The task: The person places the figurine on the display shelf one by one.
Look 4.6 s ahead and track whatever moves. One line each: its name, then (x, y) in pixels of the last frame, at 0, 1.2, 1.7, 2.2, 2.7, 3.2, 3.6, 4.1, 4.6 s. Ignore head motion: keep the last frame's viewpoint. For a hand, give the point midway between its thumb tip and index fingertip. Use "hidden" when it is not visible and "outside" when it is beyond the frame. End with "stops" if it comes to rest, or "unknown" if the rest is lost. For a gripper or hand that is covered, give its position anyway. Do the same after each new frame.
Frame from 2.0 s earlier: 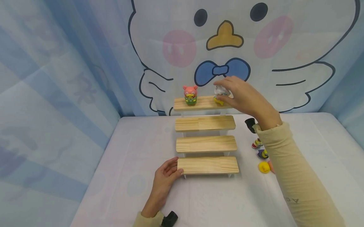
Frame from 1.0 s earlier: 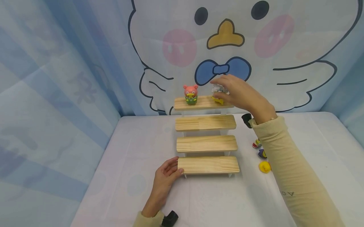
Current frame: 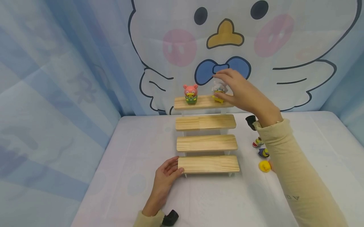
right hand: (215, 88) (241, 101) (247, 109) (250, 117) (254, 124) (257, 130) (257, 134) (257, 138) (257, 140)

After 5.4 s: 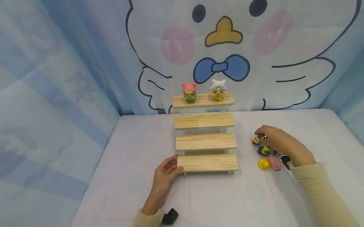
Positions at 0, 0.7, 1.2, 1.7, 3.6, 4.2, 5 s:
minion figurine with red feet and brown hat: (258, 139) (257, 140) (255, 137) (251, 134) (241, 127) (237, 127) (225, 123)
right hand: (256, 139) (256, 140) (255, 137) (250, 135) (243, 128) (238, 127) (226, 123)

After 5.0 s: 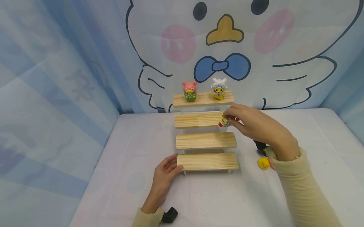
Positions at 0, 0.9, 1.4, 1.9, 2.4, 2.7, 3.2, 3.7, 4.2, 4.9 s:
minion figurine with red feet and brown hat: (225, 122) (212, 119) (205, 118) (201, 116) (197, 116) stops
right hand: (226, 122) (213, 117) (206, 117) (201, 114) (197, 114) (195, 114) (194, 113) (195, 113) (198, 111) (211, 115)

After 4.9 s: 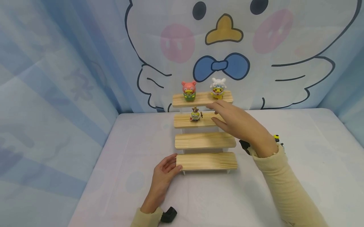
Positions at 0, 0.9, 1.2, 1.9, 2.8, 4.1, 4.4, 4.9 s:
right hand: (210, 114) (228, 122) (233, 125) (243, 129) (257, 132) (269, 138) stops

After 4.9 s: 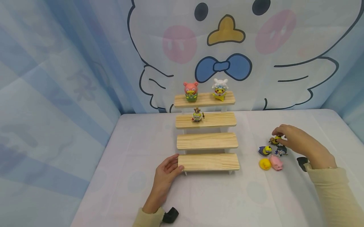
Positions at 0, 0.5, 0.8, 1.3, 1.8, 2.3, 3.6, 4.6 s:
yellow and brown minion figurine with black mask: (276, 140) (276, 140) (275, 140) (273, 137) (269, 134) (263, 132) (248, 123) (240, 120)
right hand: (274, 140) (273, 141) (273, 141) (270, 138) (265, 136) (260, 133) (246, 125) (239, 122)

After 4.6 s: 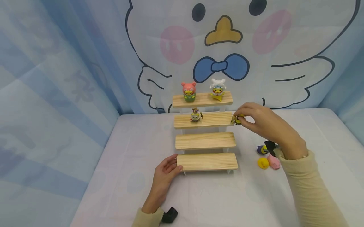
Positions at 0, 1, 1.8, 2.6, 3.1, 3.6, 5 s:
yellow and brown minion figurine with black mask: (238, 119) (231, 115) (224, 114) stops
right hand: (237, 121) (230, 115) (223, 114) (223, 113) (224, 113) (225, 113) (243, 121)

